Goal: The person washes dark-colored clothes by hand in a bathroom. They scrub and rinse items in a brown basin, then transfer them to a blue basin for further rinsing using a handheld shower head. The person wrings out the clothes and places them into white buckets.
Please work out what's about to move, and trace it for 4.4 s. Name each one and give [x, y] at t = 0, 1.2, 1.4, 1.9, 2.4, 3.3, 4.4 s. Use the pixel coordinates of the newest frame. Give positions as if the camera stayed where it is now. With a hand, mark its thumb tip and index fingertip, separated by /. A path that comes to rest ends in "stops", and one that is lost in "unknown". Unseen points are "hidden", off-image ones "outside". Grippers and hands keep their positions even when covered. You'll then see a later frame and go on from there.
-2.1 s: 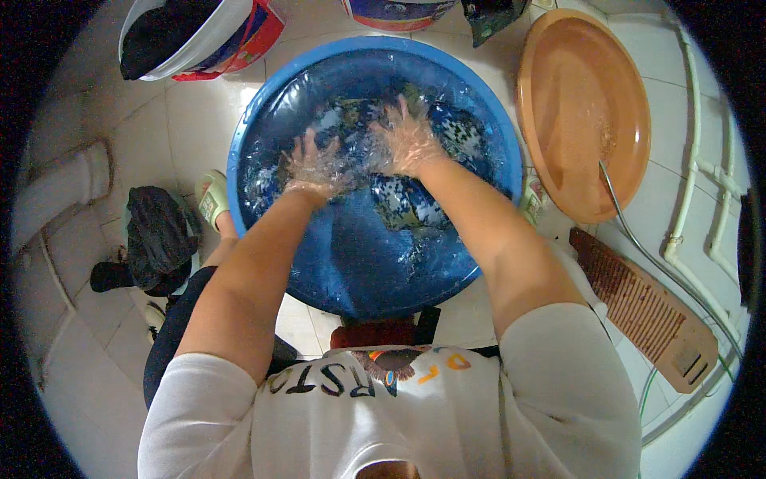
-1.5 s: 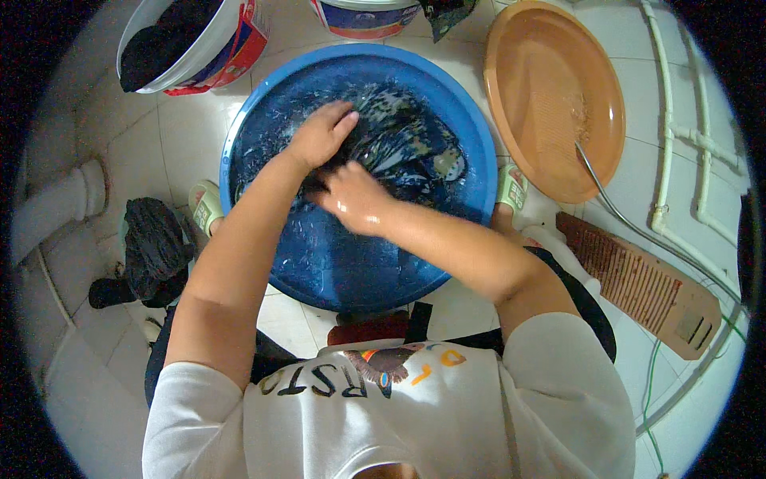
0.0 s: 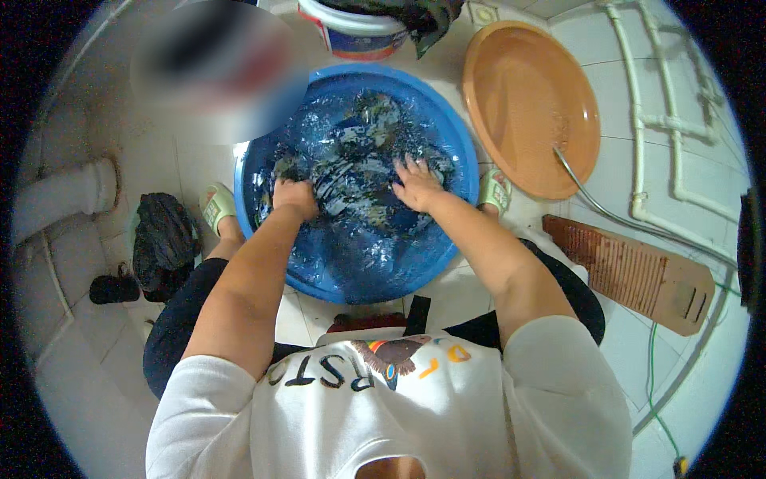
blue camouflage garment: [357, 168] [387, 110] [396, 97] [378, 119] [348, 127] [334, 177] [330, 241]
left hand: [312, 212]/[307, 186] [269, 360]/[265, 214] [212, 213]/[252, 148] [215, 169]/[295, 133] [190, 173]/[246, 137] [248, 203]/[262, 169] [319, 229]/[338, 219]
right hand: [393, 187]/[397, 161] [396, 135]/[423, 71] [459, 90]/[435, 43] [427, 130]/[377, 84] [418, 117]/[362, 113] [417, 161]/[372, 150] [313, 308]/[335, 300]

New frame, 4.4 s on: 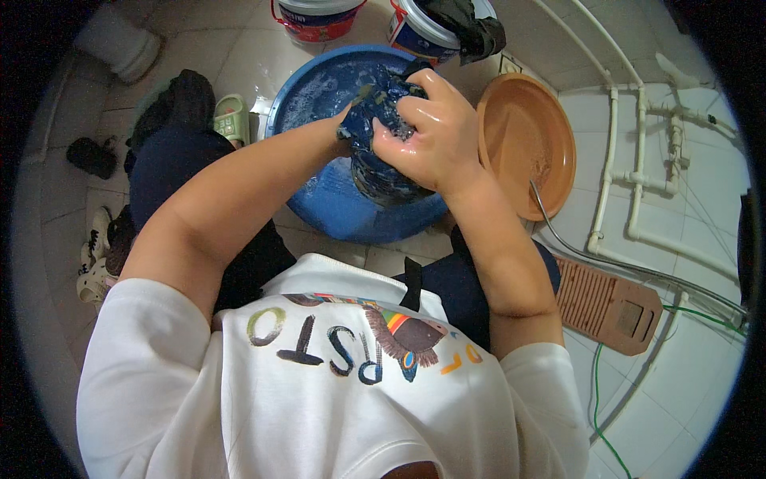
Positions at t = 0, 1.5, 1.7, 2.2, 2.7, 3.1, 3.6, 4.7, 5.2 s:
blue camouflage garment: [373, 134] [157, 138] [155, 137] [142, 123] stops
left hand: [391, 102]/[413, 97] [157, 168]/[166, 171] [164, 172]/[169, 174] outside [376, 24]/[376, 18] [374, 8]/[375, 12] [383, 30]/[379, 31] [404, 153]/[413, 118] [397, 128]/[403, 96]
right hand: [383, 126]/[409, 120] [448, 101]/[438, 106] [456, 104]/[447, 109] [459, 95]/[449, 98] [465, 90]/[457, 89] [492, 74]/[480, 74] [439, 83]/[426, 86] [421, 109]/[415, 111] [417, 112]/[427, 112]

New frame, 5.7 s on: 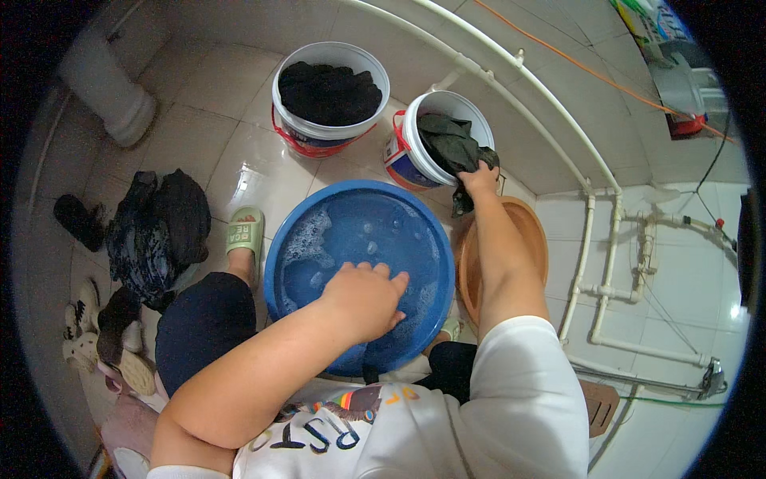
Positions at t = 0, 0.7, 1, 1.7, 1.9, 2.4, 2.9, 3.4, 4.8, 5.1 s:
dark green garment: [457, 146] [542, 91] [617, 87] [660, 142] [574, 225] [395, 258] [405, 231] [400, 258] [395, 257] [391, 259]
left hand: [396, 317]/[400, 278] [410, 310]/[414, 269] [389, 308]/[392, 268] [380, 275]/[376, 235] [363, 250]/[348, 225] [382, 281]/[369, 251] [392, 294]/[387, 256] [396, 300]/[397, 259] [396, 303]/[401, 262] [404, 305]/[413, 267]
right hand: [464, 174]/[481, 162] [642, 106]/[636, 100] unknown

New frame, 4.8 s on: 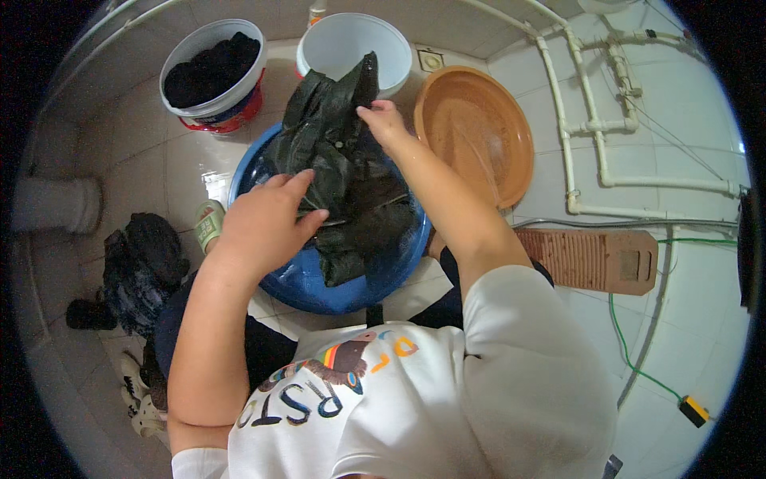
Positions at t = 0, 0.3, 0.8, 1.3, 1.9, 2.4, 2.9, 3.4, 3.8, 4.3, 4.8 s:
metal shower hose: [598, 223] [598, 223] [605, 207] [594, 210] [601, 209] [589, 219] [591, 219] [580, 180] [559, 186] [561, 214] [568, 213]
left hand: [314, 215]/[303, 173] [325, 213]/[319, 171] [310, 210]/[308, 176] [310, 210]/[312, 180] [306, 211]/[310, 179] [306, 214]/[309, 186] [308, 219]/[307, 191] [306, 221]/[309, 190] [308, 222]/[309, 192] stops
right hand: [357, 107]/[370, 105] [430, 146]/[433, 141] [552, 192]/[555, 194] [564, 189]/[565, 191] [549, 194]/[550, 193] [542, 209]/[543, 207] [549, 183]/[555, 187] [503, 166]/[506, 164] [500, 179]/[501, 183] [523, 196]/[523, 199] [528, 194]/[528, 197]

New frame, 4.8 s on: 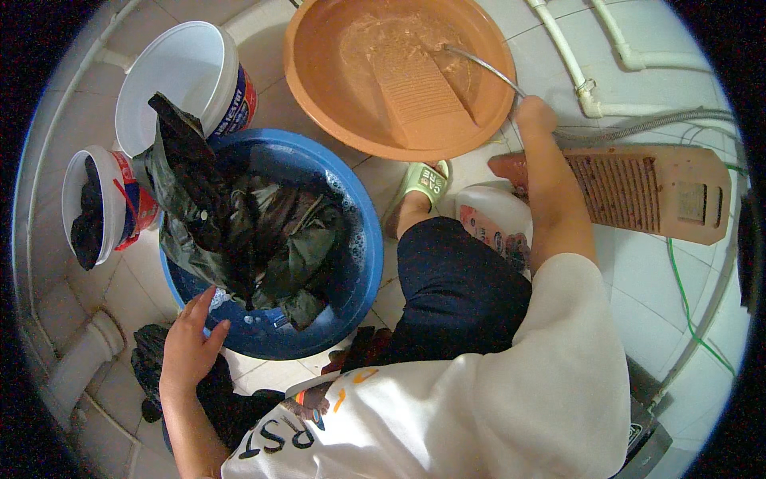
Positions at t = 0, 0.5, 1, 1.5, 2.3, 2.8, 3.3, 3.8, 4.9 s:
dark green garment: [242, 228] [242, 228] [242, 228] [242, 228] [242, 228] [255, 223] [265, 233] [270, 226] [239, 222]
metal shower hose: [592, 134] [587, 80] [583, 111] [583, 137] [585, 117] [589, 110] stops
left hand: [223, 327]/[210, 291] [223, 328]/[211, 291] [223, 330]/[210, 293] [224, 329]/[212, 292] [226, 329]/[214, 293] [227, 215]/[194, 191] [257, 264]/[235, 232] [250, 243]/[225, 215] [237, 291]/[227, 285]
right hand: [527, 105]/[529, 109] [492, 104]/[495, 107] [491, 113]/[493, 113] [486, 113]/[489, 115] [488, 118]/[494, 111] [369, 153]/[362, 143] [268, 227]/[245, 201] [261, 214]/[247, 188] [240, 126]/[225, 156]

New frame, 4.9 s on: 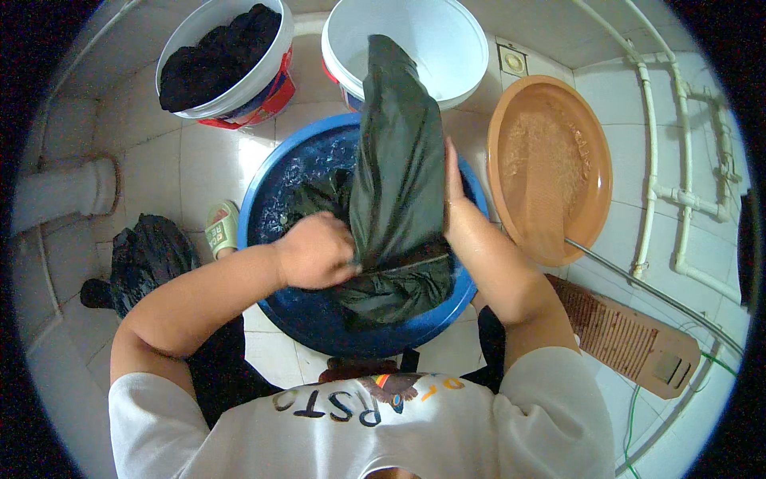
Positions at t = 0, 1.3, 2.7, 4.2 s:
dark green garment: [389, 210] [370, 238] [370, 248] [357, 255]
left hand: [352, 272]/[341, 258] [359, 208]/[359, 173] [357, 187]/[352, 178] [336, 256]/[342, 231]
right hand: [448, 135]/[403, 141] [382, 213]/[375, 180] [381, 192]/[382, 177] [376, 231]/[391, 190]

